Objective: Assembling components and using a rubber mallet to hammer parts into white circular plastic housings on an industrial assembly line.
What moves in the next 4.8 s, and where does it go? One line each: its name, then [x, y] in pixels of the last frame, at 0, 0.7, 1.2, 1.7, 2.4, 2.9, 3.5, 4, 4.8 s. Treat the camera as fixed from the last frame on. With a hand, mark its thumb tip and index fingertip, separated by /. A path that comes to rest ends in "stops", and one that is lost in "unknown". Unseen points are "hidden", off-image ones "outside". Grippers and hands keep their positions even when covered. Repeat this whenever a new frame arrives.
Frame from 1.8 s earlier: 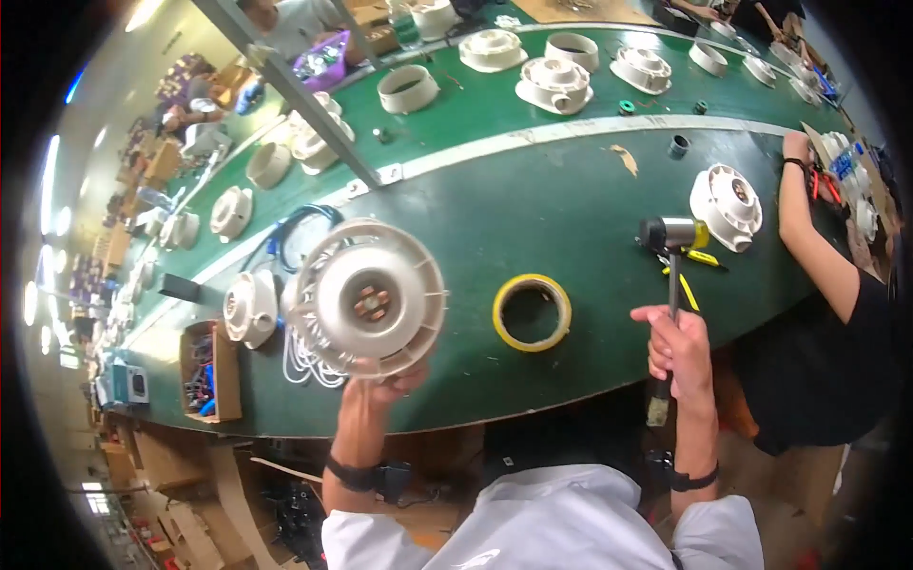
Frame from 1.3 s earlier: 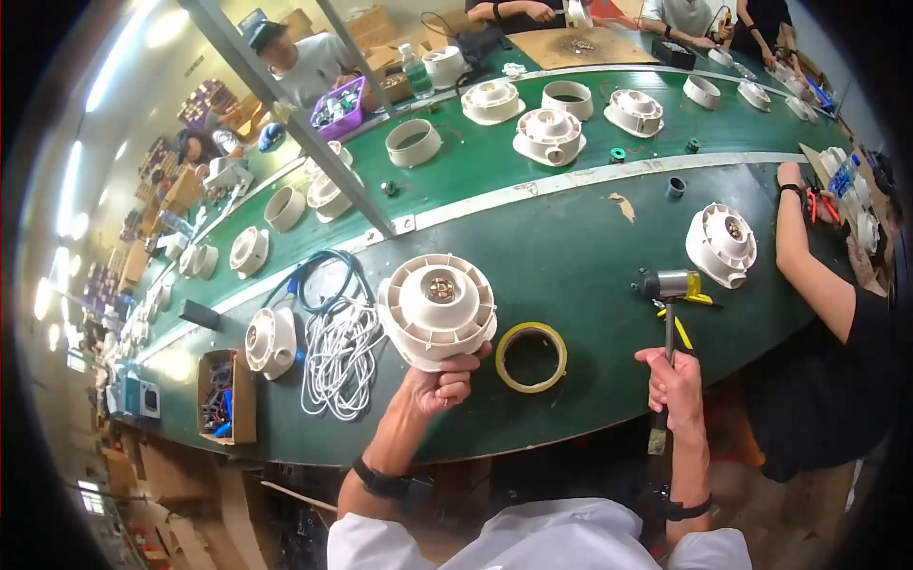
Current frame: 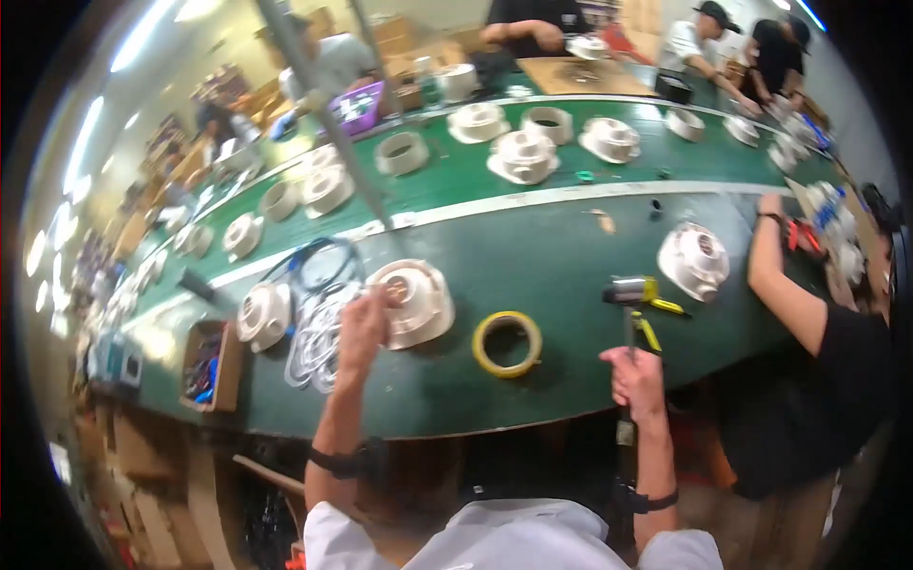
rubber mallet with yellow and black head: [629, 331] [703, 424] [715, 436] [690, 423] [660, 427] [655, 427] [655, 428] [661, 428] [649, 422]
white plastic motor housing: [693, 259] [683, 256] [666, 242] [528, 337] [494, 342] [497, 336] [469, 292] [497, 326] [488, 329]
metal hex key: [492, 319] [598, 252] [550, 308] [468, 395] [453, 399] [450, 394] [318, 385] [447, 412] [451, 414]
left hand: [379, 292]/[395, 310] [660, 274]/[660, 252] [662, 256]/[651, 248] [505, 390]/[508, 386] [490, 394]/[480, 392] [492, 383]/[478, 383] [393, 293]/[408, 313] [435, 344]/[424, 354] [438, 353]/[429, 362]
right hand: [614, 351]/[604, 361] [680, 443]/[668, 446] [692, 454]/[680, 457] [669, 441]/[658, 446] [640, 448]/[630, 454] [635, 448]/[625, 455] [636, 449]/[627, 455] [641, 450]/[632, 458] [632, 445]/[622, 451]

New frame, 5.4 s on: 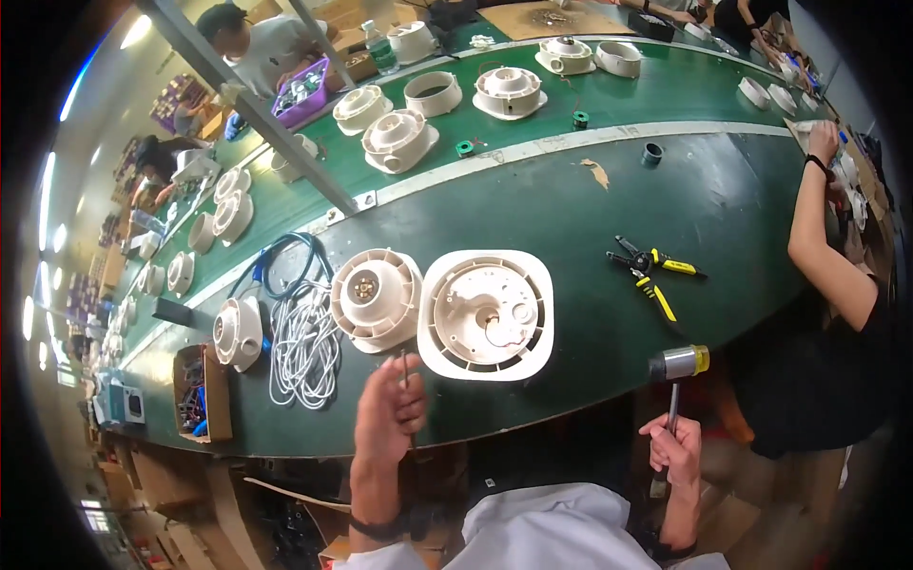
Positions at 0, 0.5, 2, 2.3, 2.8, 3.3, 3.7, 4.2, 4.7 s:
rubber mallet with yellow and black head: [673, 400] [666, 404] [663, 383] [659, 391] [669, 404] [686, 394] [581, 300] [559, 310] [656, 285]
metal hex key: [405, 376] [362, 374] [439, 316] [446, 313] [444, 274] [450, 271] [479, 281] [492, 287] [361, 267]
left hand: [400, 365]/[415, 373] [362, 388]/[374, 364] [481, 319]/[477, 311] [479, 319]/[476, 310] [462, 288]/[458, 279] [474, 289]/[474, 283] [484, 296]/[479, 292] [499, 298]/[498, 290] [382, 274]/[395, 272]
right hand: [656, 429]/[646, 435] [649, 433]/[640, 437] [645, 415]/[637, 421] [644, 419]/[637, 423] [660, 439]/[656, 444] [686, 428]/[674, 434] [606, 339]/[603, 336] [581, 338]/[588, 321] [672, 325]/[641, 323]

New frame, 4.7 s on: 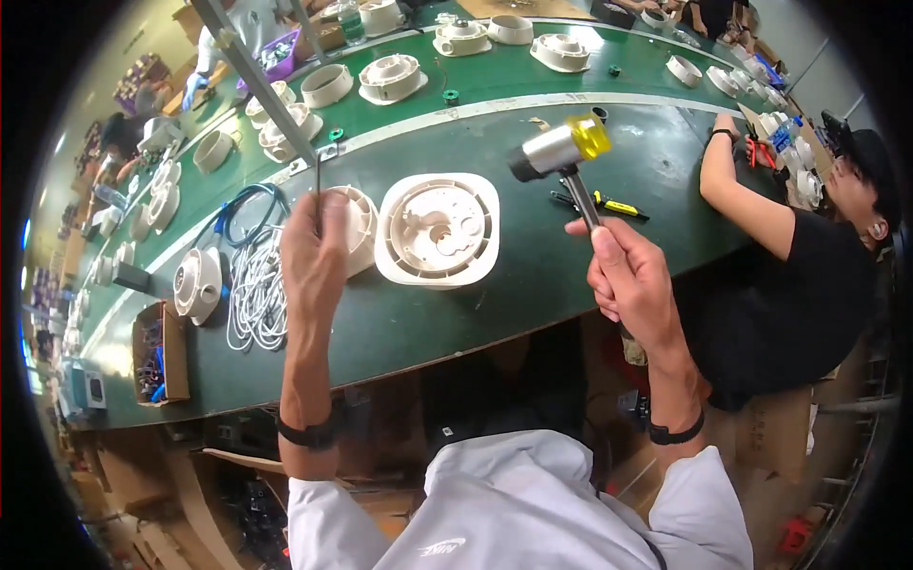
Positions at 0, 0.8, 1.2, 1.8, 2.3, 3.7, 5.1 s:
rubber mallet with yellow and black head: [582, 199] [589, 237] [580, 240] [570, 242] [567, 245] [554, 244] [547, 260]
white plastic motor housing: [438, 229] [340, 234] [248, 302] [195, 259] [339, 116] [391, 178] [391, 178]
metal hex key: [318, 192] [283, 317] [228, 309] [170, 298] hidden hidden hidden
yellow-handled wire stripper: [599, 204] [599, 204] [599, 204] [599, 204] [599, 204] [599, 204] [577, 207]
left hand: [337, 196]/[348, 200] [285, 267]/[289, 251] [278, 310]/[262, 273] [196, 302]/[196, 295] [313, 159]/[303, 108] [307, 236]/[297, 225] [363, 316]/[356, 301]
right hand: [599, 231]/[572, 237] [594, 258]/[578, 266] [582, 257]/[569, 266] [574, 261]/[562, 272] [570, 263]/[558, 275] [554, 261]/[546, 272] [572, 231]/[596, 193]

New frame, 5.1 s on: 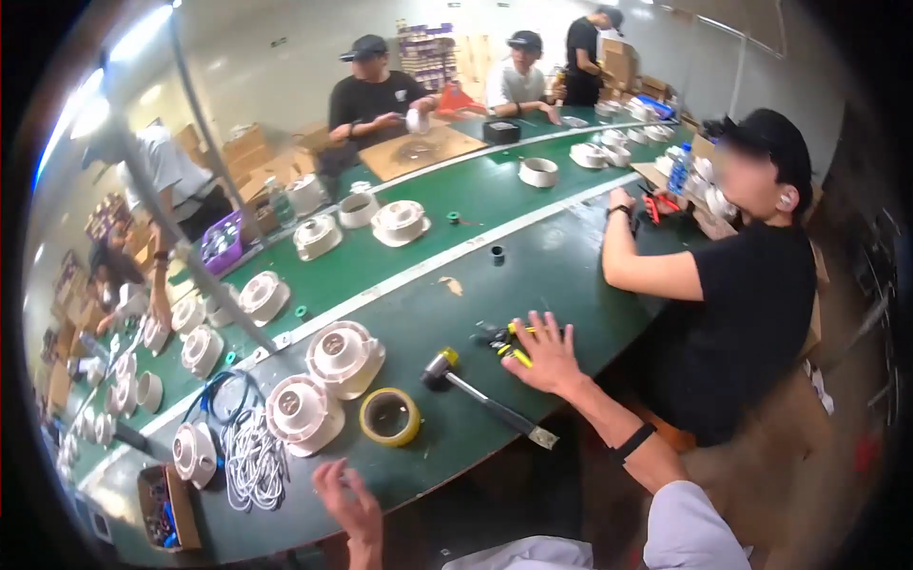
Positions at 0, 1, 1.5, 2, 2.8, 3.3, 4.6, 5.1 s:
white plastic motor housing: hidden hidden hidden hidden hidden hidden [624, 478] [448, 457]
yellow-handled wire stripper: [506, 341] [556, 292] stops
left hand: [346, 472]/[337, 461] [388, 475]/[379, 465] [382, 476]/[388, 475] [414, 489]/[403, 468] [566, 514]/[558, 514] [527, 540]/[525, 533] [525, 510]/[539, 466] [416, 496]/[397, 444]
right hand: [508, 362]/[522, 320] [718, 392]/[664, 410] [767, 453]/[763, 407] [679, 527]/[681, 512] outside [620, 453]/[630, 441] [677, 499]/[668, 456] [513, 471]/[501, 423]

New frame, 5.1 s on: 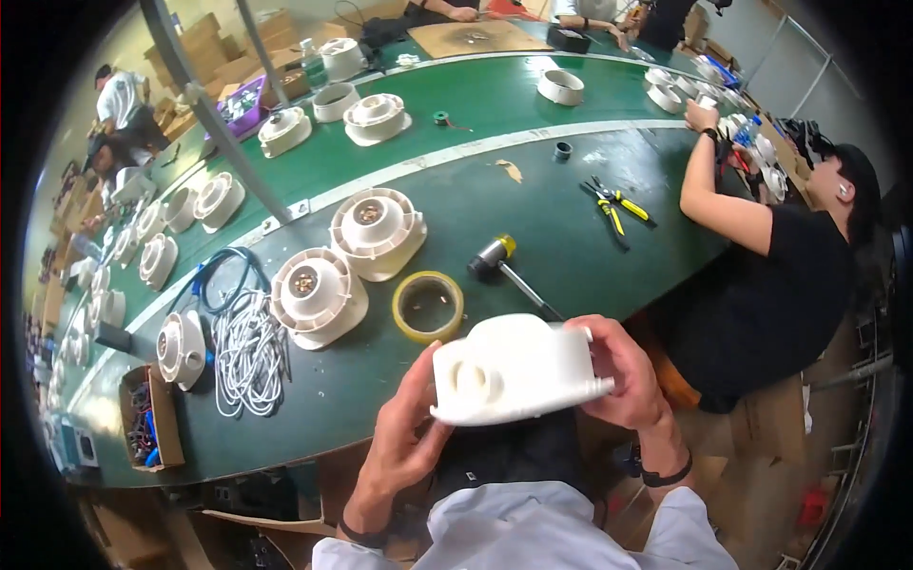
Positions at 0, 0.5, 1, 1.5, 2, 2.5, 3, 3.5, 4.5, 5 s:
rubber mallet with yellow and black head: [522, 286] [522, 286] [522, 286] [522, 286] [522, 286] [539, 276] [551, 262] [575, 265] [511, 271] [507, 259]
white plastic motor housing: [516, 372] [491, 398] [430, 314] [424, 290] stops
metal hex key: hidden hidden hidden hidden hidden hidden [340, 286] [391, 267] [425, 254] [426, 254]
left hand: [452, 414]/[439, 346] [423, 415]/[424, 379] [379, 339]/[397, 339] [373, 303]/[400, 323] [284, 360]/[287, 358] [282, 318]/[279, 321] [313, 271]/[317, 254] [391, 268]/[392, 260] [422, 280]/[426, 269] [424, 278]/[426, 267]
right hand: [571, 395]/[571, 337] [546, 419]/[562, 385] [491, 296]/[476, 275] [481, 268]/[468, 269] [564, 316]/[579, 277] [562, 299]/[565, 285] [558, 279]/[559, 287] [575, 280]/[574, 292] [540, 293]/[548, 338] [543, 281]/[548, 337]

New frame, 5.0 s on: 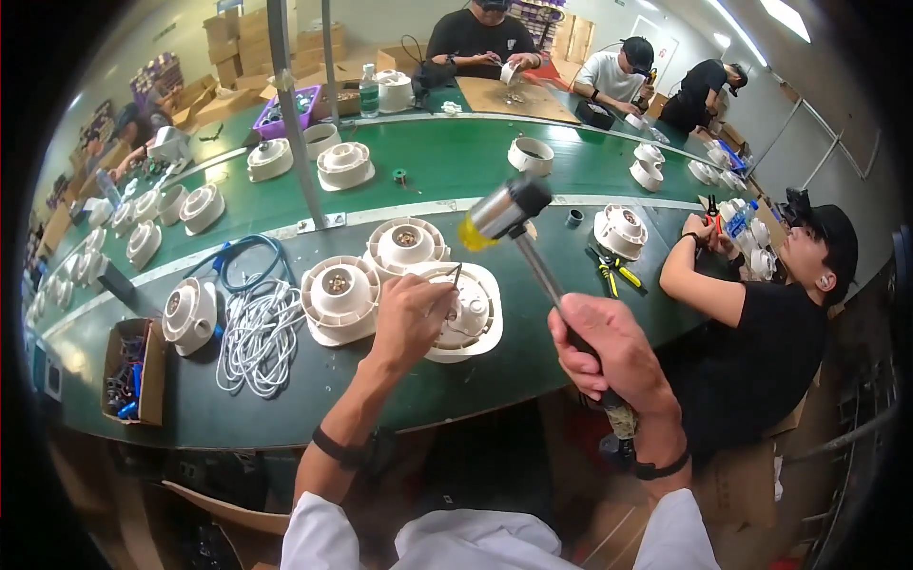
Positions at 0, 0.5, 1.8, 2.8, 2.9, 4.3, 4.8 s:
rubber mallet with yellow and black head: [546, 278] [561, 265] [592, 303] [579, 316] [580, 316] [578, 320] [573, 315]
white plastic motor housing: [455, 311] [455, 311] [455, 311] [303, 311] [315, 309] [251, 288] [293, 307]
metal hex key: [455, 279] [454, 278] [341, 242] hidden hidden hidden hidden
left hand: [450, 300]/[453, 291] [450, 299]/[455, 291] [364, 262]/[376, 260] [329, 327]/[363, 316] [328, 338]/[366, 323] [256, 314]/[232, 289] [259, 331]/[263, 332]
right hand: [567, 301]/[563, 348] [577, 300]/[573, 343] [595, 327]/[591, 357] [566, 332]/[570, 353] [566, 332]/[570, 352] [567, 334]/[573, 352] [554, 329]/[555, 352]

